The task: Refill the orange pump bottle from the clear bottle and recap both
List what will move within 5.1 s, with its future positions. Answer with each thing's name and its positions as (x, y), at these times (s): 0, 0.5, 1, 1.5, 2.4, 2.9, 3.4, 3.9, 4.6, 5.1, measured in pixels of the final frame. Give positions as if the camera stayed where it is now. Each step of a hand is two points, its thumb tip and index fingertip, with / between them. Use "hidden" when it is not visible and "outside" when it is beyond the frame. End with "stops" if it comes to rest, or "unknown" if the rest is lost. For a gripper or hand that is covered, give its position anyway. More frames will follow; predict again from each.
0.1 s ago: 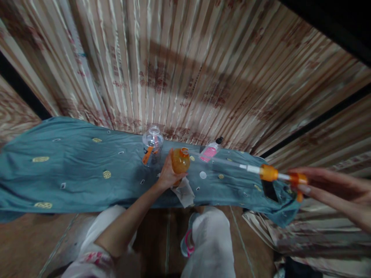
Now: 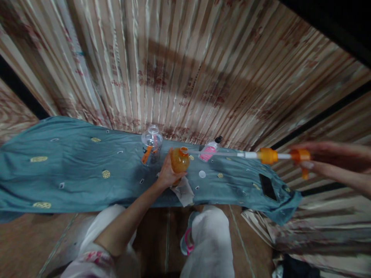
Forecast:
orange pump head with dip tube: (268, 156) (197, 139) (185, 149) stops
right hand: (303, 166)/(293, 150) (207, 134)/(207, 130) (192, 145)/(191, 142) (189, 146)/(186, 134) (183, 157)/(180, 148) (180, 160)/(182, 148) (179, 157)/(184, 147) (181, 156)/(182, 146) (184, 154)/(182, 145) (179, 154)/(184, 148)

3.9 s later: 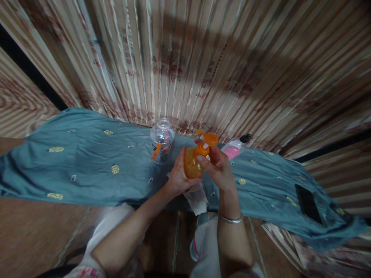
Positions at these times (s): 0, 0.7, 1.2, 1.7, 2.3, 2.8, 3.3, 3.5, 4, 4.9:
right hand: (196, 159)/(197, 145) (200, 157)/(198, 144) (194, 155)/(200, 147) (194, 154)/(201, 148) (193, 157)/(204, 140) (200, 157)/(197, 146) (198, 158)/(197, 149) (199, 160)/(197, 150) (198, 159)/(196, 150) (201, 157)/(202, 150)

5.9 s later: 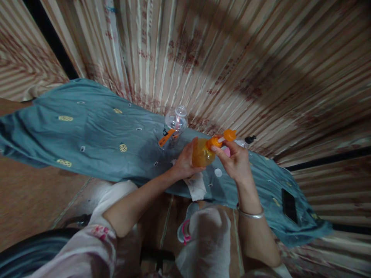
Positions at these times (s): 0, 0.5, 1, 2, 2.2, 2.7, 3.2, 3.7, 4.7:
orange pump head with dip tube: (216, 143) (215, 142) (214, 142) (223, 136) (229, 131) (229, 128) (215, 140) stops
right hand: (211, 148)/(211, 141) (211, 148)/(209, 141) (211, 147)/(209, 143) (217, 141)/(216, 137) (226, 135)/(223, 129) (225, 135)/(222, 126) (213, 147)/(209, 139) (211, 147)/(209, 140) (210, 149)/(210, 139)

